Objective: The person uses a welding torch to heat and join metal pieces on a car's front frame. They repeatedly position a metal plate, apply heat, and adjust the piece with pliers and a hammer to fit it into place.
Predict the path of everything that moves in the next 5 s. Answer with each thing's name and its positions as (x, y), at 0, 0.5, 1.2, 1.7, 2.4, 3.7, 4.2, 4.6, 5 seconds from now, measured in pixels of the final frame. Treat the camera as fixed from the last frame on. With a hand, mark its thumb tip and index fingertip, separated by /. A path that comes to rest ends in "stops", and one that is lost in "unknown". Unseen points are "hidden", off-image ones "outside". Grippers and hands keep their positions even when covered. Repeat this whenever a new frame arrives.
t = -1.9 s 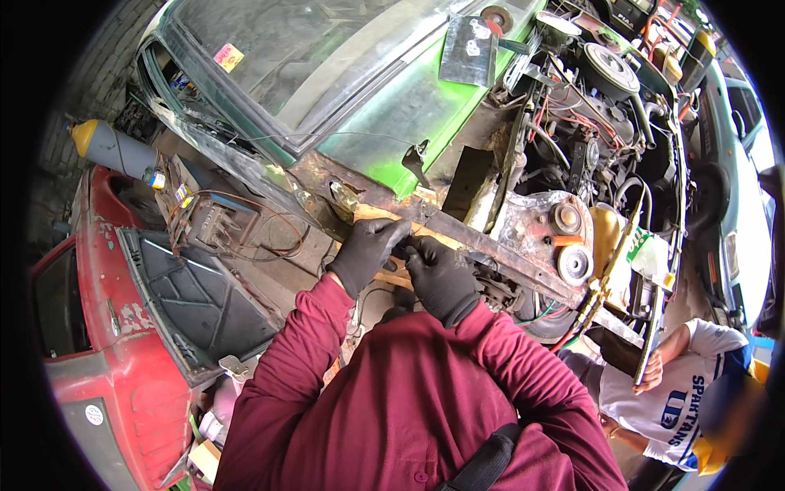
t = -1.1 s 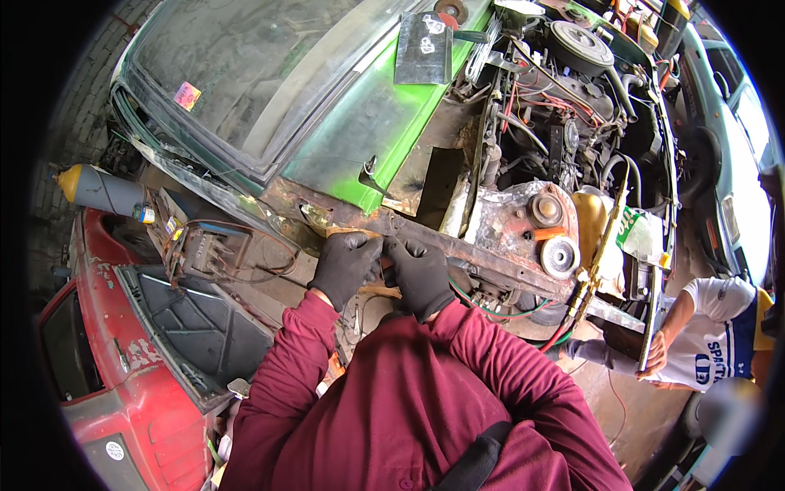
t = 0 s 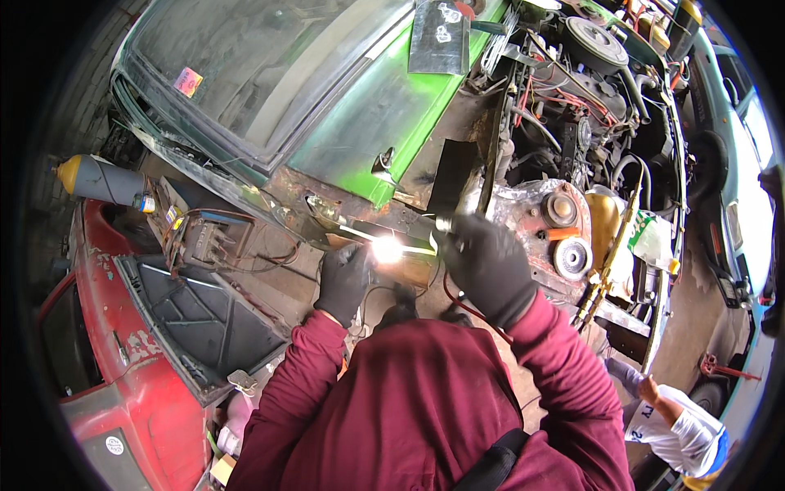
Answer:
corded work lamp with cardboard shade: (386, 255) (387, 267) (369, 286) (372, 331) (395, 338) (298, 410) (369, 305) (510, 305) outside
left hand: (366, 245)/(370, 264) (368, 280)/(377, 294) (327, 318)/(337, 321) (341, 348)/(350, 352) (353, 353)/(364, 355) (344, 320)/(347, 304) (258, 333)/(268, 330) unknown
right hand: (438, 244)/(448, 222) (388, 292)/(393, 287) (370, 312)/(373, 306) (378, 350)/(385, 349) (412, 358)/(411, 356) (359, 441)/(350, 417) (458, 396)/(465, 347) (714, 340)/(711, 286) (704, 158)/(728, 113)

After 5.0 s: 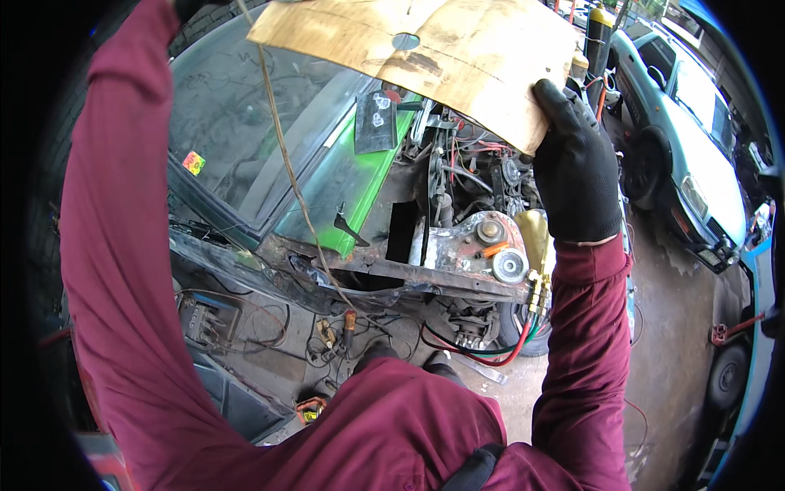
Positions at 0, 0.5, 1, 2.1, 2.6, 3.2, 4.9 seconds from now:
corded work lamp with cardboard shade: (423, 52) (446, 114) (440, 197) (438, 124) (443, 130) (500, 167) (434, 152)
left hand: outside (370, 41)/(377, 35) (408, 93)/(410, 96) (439, 30)/(457, 21) (439, 13)/(456, 9) (392, 119)/(419, 125) unknown
right hand: (539, 128)/(530, 86) (480, 180)/(477, 168) (450, 254)/(448, 256) (445, 75)/(463, 48) (443, 71)/(451, 65) (512, 89)/(521, 86) (403, 85)/(401, 78)

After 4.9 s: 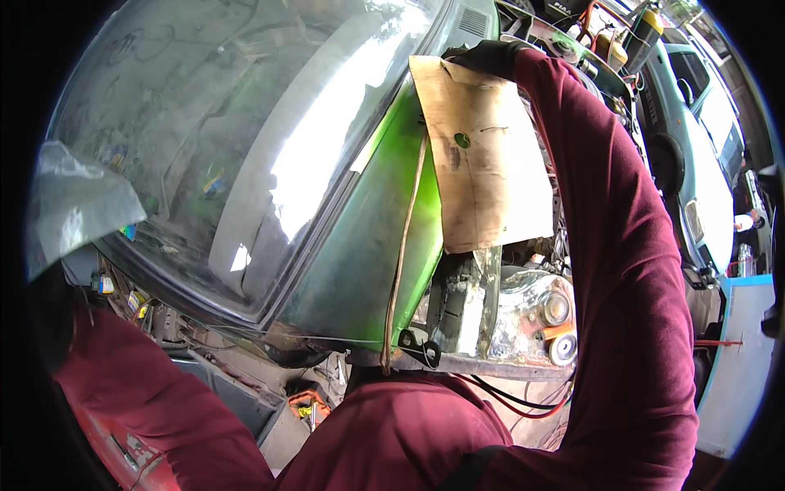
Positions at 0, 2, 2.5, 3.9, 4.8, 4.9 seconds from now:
corded work lamp with cardboard shade: (482, 153) (458, 138) (483, 144) stops
shiny sheet metal plate: hidden hidden (105, 167) (474, 412) (537, 399) (542, 391)
right hand: (461, 54)/(457, 41) (413, 60)/(424, 50) (520, 61)/(520, 46) (521, 430)/(520, 420) (579, 430)/(566, 419) (583, 420)/(570, 413)

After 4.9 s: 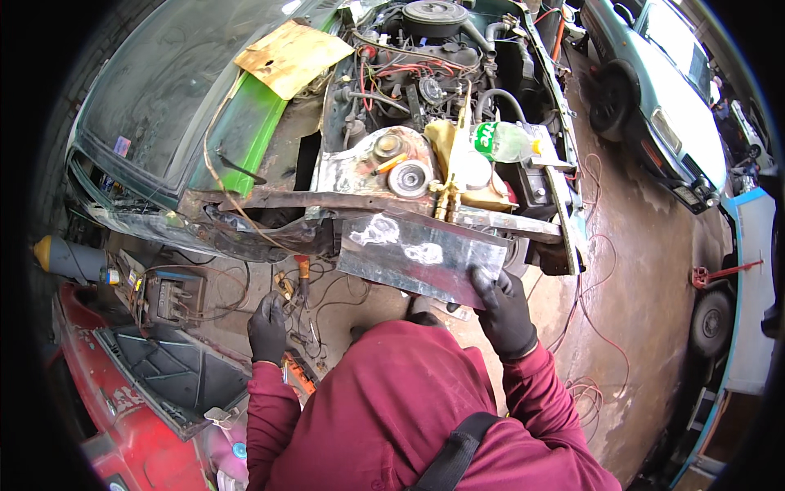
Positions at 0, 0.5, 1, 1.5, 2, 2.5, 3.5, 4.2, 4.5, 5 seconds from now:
shiny sheet metal plate: (421, 255) (504, 234) (493, 202) (410, 194) (351, 271) (353, 268) (370, 238) (339, 229) (348, 202) (287, 253)
left hand: (275, 301)/(275, 294) (309, 294)/(309, 284) (281, 316)/(287, 310) (272, 343)/(279, 336) (293, 355)/(283, 346) (268, 248)/(254, 236) (121, 223)/(125, 226) (153, 229)/(147, 224) (204, 243)/(203, 232) (282, 284)/(287, 274)
right hand: (475, 277)/(459, 274) (540, 283)/(543, 250) (524, 262)/(534, 228) (449, 249)/(447, 216) (385, 296)/(376, 278) (387, 276)/(390, 291) (410, 246)/(425, 267) (369, 247)/(366, 251) (380, 248)/(363, 205) (344, 253)/(351, 228)

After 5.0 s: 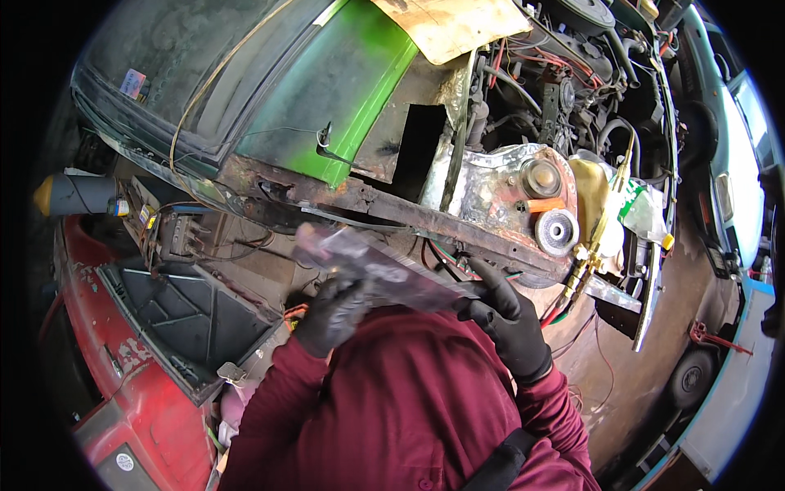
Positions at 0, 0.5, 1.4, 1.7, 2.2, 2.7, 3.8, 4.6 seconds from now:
shiny sheet metal plate: (383, 270) (335, 263) (425, 182) (413, 216) (407, 180) (427, 179) (436, 184) (437, 187)
left hand: (365, 299)/(372, 288) (318, 250)/(329, 245) (393, 199)/(403, 184) (373, 238)/(378, 219) (378, 206)/(382, 187) (373, 201)/(383, 195) (381, 219)/(391, 198) (398, 223)/(391, 195)
right hand: (473, 307)/(473, 263) (478, 254)/(481, 214) (459, 238)/(469, 201) (457, 241)/(465, 203) (458, 243)/(465, 204) (458, 243)/(464, 204) (457, 247)/(462, 210) (454, 252)/(460, 215)

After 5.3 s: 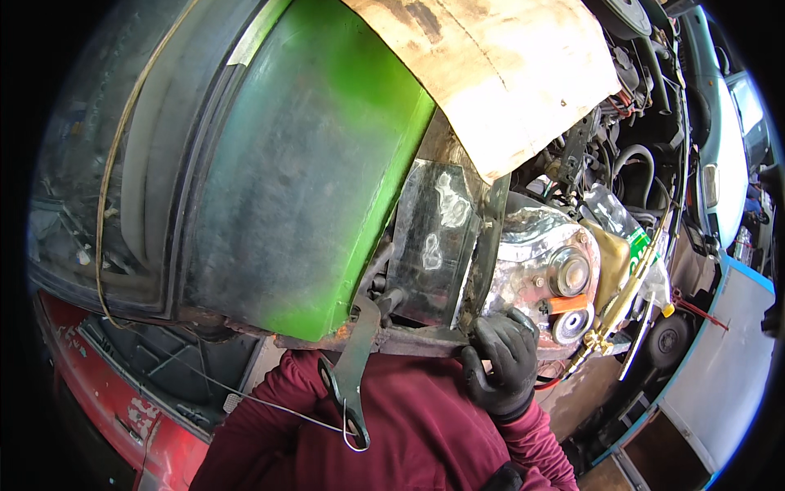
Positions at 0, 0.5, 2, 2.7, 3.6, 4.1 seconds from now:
shiny sheet metal plate: (437, 243) (446, 244) (459, 250) (461, 249) (438, 243) (427, 237)
left hand: (398, 296)/(381, 249) (395, 296)/(382, 248) (381, 300)/(401, 277) (398, 301)/(406, 279) (394, 299)/(377, 250) (386, 291)/(375, 245)

